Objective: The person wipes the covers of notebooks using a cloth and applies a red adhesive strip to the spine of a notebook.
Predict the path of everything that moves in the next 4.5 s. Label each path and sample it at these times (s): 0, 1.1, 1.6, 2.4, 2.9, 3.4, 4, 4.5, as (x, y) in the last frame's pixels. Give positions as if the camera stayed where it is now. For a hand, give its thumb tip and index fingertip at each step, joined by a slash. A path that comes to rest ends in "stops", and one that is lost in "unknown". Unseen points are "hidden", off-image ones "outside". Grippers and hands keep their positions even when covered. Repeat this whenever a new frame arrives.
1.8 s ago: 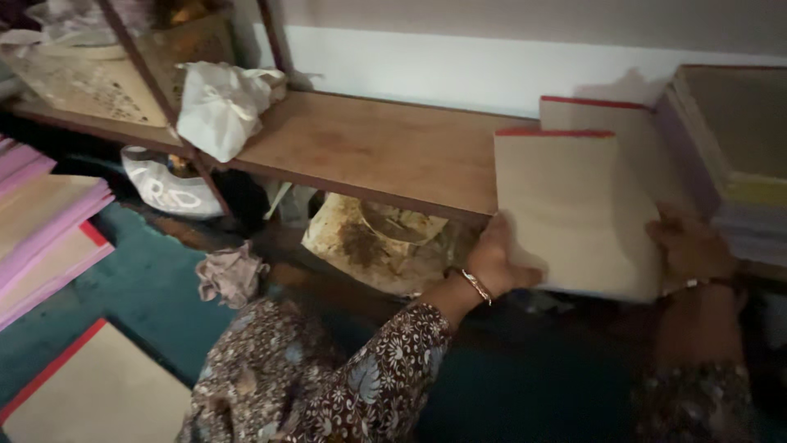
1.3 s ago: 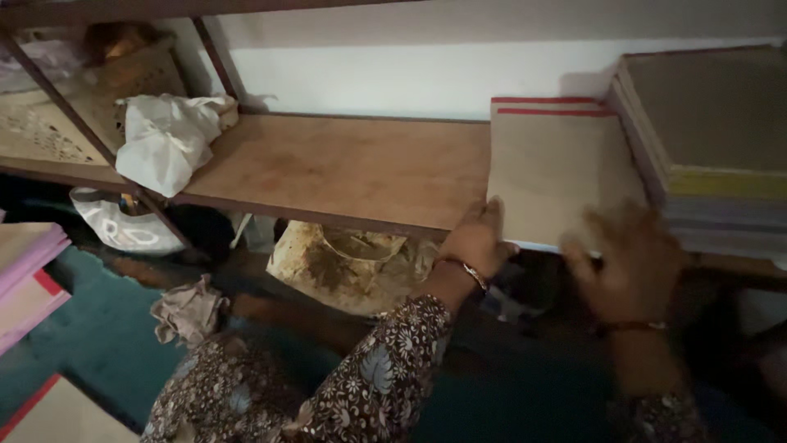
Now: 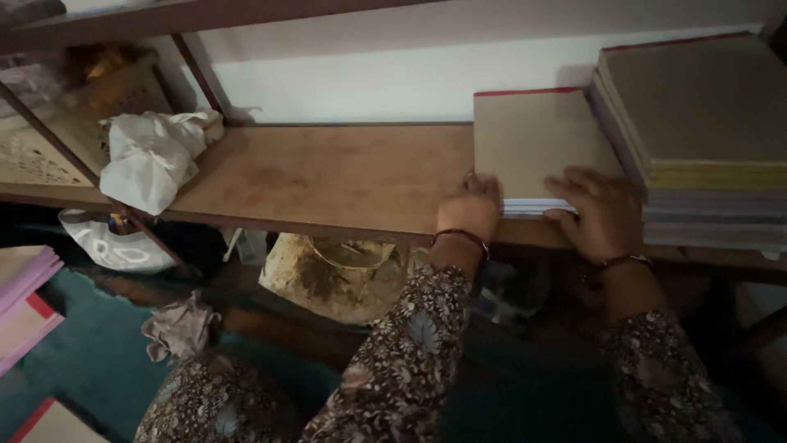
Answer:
tan notebook with red spine: (544, 144) (531, 151) (491, 149) hidden hidden hidden hidden hidden
crumpled pale pink cloth: (181, 329) (181, 329) (181, 329) (181, 329) (181, 329) (181, 329) (139, 351) outside
left hand: (487, 197)/(486, 182) (432, 269)/(410, 208) (272, 267)/(228, 233) (87, 419)/(28, 413) outside outside outside outside
right hand: (548, 215)/(551, 183) (543, 207)/(556, 183) (311, 255)/(317, 215) (84, 422)/(47, 396) outside (164, 438)/(148, 410) (206, 340)/(199, 319) outside

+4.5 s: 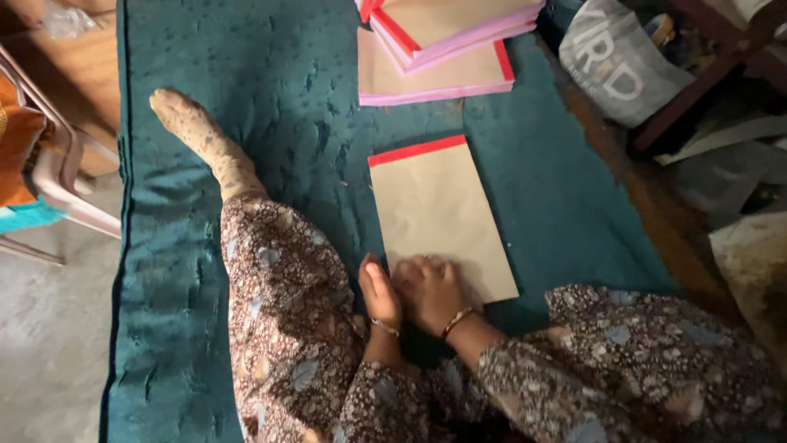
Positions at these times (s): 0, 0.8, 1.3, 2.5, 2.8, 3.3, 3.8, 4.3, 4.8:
crumpled pale pink cloth: (424, 273) (435, 271) (509, 225) (459, 251) (443, 259) (498, 213) (429, 250) (486, 245) (422, 270)
left hand: (373, 267)/(369, 256) (387, 266)/(384, 259) (405, 269)/(391, 262) (395, 270)/(390, 263) (392, 269)/(387, 262) (398, 270)/(389, 262) (397, 269)/(387, 263) (419, 291)/(398, 280) (394, 271)/(390, 278)
right hand: (402, 297)/(393, 277) (419, 274)/(410, 266) (491, 224)/(492, 210) (455, 248)/(443, 232) (429, 272)/(416, 254) (493, 210)/(491, 189) (421, 273)/(416, 256) (477, 246)/(481, 229) (409, 283)/(403, 267)

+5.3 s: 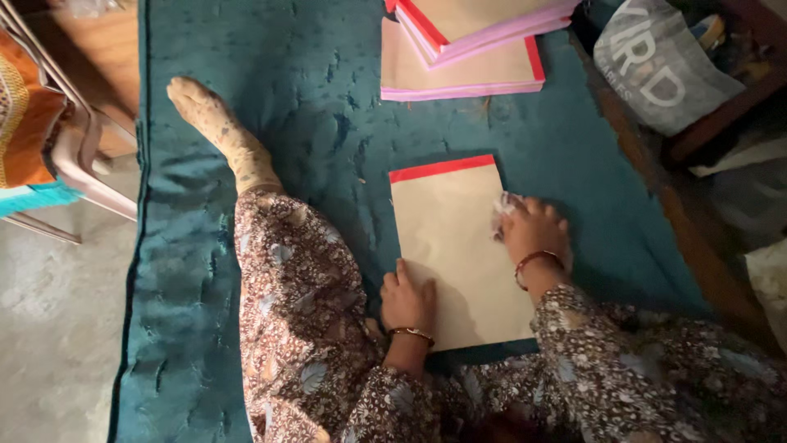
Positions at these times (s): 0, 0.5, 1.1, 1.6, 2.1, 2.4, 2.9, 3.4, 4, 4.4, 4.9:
crumpled pale pink cloth: (518, 218) (454, 262) (466, 263) (430, 212) (454, 177) (515, 177) (531, 234) (526, 230) (487, 188) (432, 197) (507, 183)
left hand: (432, 282)/(398, 260) (419, 278)/(407, 263) (419, 265)/(409, 260) (422, 268)/(416, 269) (416, 269)/(408, 260) (419, 271)/(404, 257) (428, 282)/(406, 259) (436, 281)/(408, 256) (440, 273)/(422, 242) (438, 276)/(420, 245) (446, 273)/(422, 244)
right hand: (506, 220)/(510, 200) (429, 273)/(419, 258) (444, 289)/(438, 252) (407, 220)/(400, 203) (431, 183)/(426, 165) (486, 177)/(490, 156) (501, 233)/(507, 213) (500, 226)/(505, 207) (456, 182)/(458, 161) (407, 197)/(403, 181) (472, 177)/(481, 157)

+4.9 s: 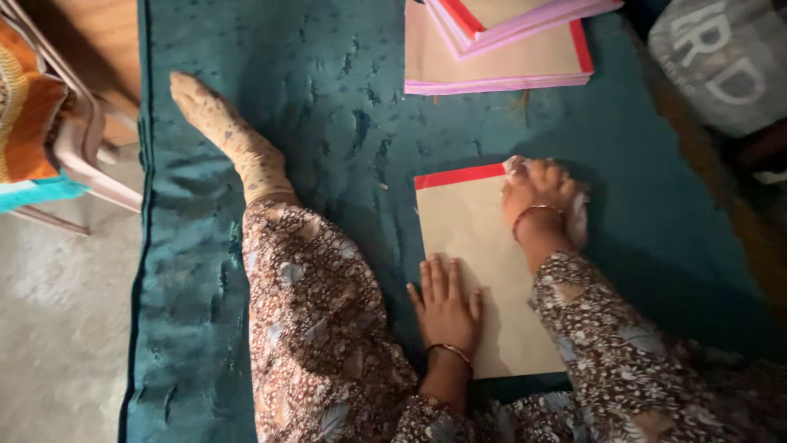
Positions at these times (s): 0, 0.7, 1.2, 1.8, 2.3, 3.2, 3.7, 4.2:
crumpled pale pink cloth: (546, 192) (477, 197) (523, 234) (477, 235) (479, 244) (467, 225) (489, 263) (501, 274)
left hand: (476, 293)/(450, 260) (476, 288)/(431, 262) (470, 284)/(429, 259) (476, 290)/(428, 262) (467, 291)/(429, 262) (465, 295)/(427, 265) (464, 298)/(428, 267) (472, 294)/(435, 271)
right hand: (507, 186)/(516, 162) (445, 198)/(447, 179) (473, 240)/(476, 211) (437, 241)/(435, 215) (441, 258)/(434, 228) (428, 230)/(425, 206) (451, 268)/(448, 242) (463, 283)/(458, 254)

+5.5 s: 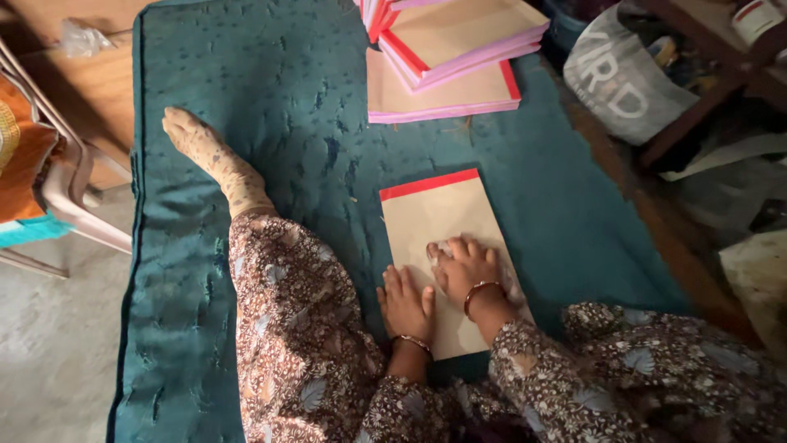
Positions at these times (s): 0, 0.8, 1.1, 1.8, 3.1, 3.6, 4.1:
crumpled pale pink cloth: (473, 266) (472, 217) (486, 253) (488, 234) (513, 253) (504, 212) (499, 278)
left hand: (431, 286)/(402, 267) (440, 281)/(402, 262) (445, 293)/(405, 268) (439, 281)/(404, 254) (438, 295)/(408, 267) (437, 276)/(408, 251) (437, 291)/(408, 267)
right hand: (437, 271)/(433, 251) (437, 217)/(435, 200) (449, 255)/(447, 237) (451, 234)/(451, 215) (476, 247)/(483, 226) (467, 209)/(472, 187) (459, 280)/(457, 253)

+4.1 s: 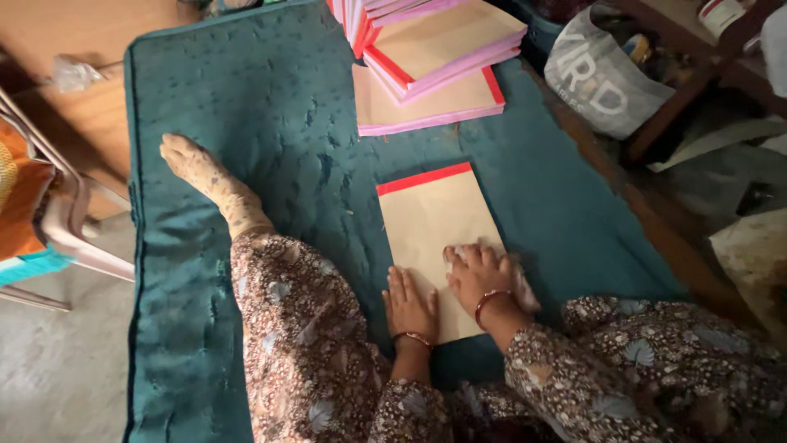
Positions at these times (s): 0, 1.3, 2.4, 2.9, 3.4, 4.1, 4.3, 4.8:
crumpled pale pink cloth: (489, 273) (447, 308) (498, 253) (498, 273) (468, 286) (460, 251) (473, 274) (484, 281)
left hand: (432, 292)/(402, 270) (379, 285)/(377, 268) (439, 299)/(405, 275) (439, 304)/(407, 276) (433, 301)/(410, 279) (435, 293)/(410, 272) (436, 296)/(413, 274) (438, 301)/(415, 279)
right hand: (451, 278)/(448, 253) (409, 326)/(402, 295) (458, 255)/(466, 229) (458, 277)/(464, 247) (435, 296)/(433, 267) (430, 261)/(428, 235) (440, 282)/(439, 256) (447, 284)/(448, 259)

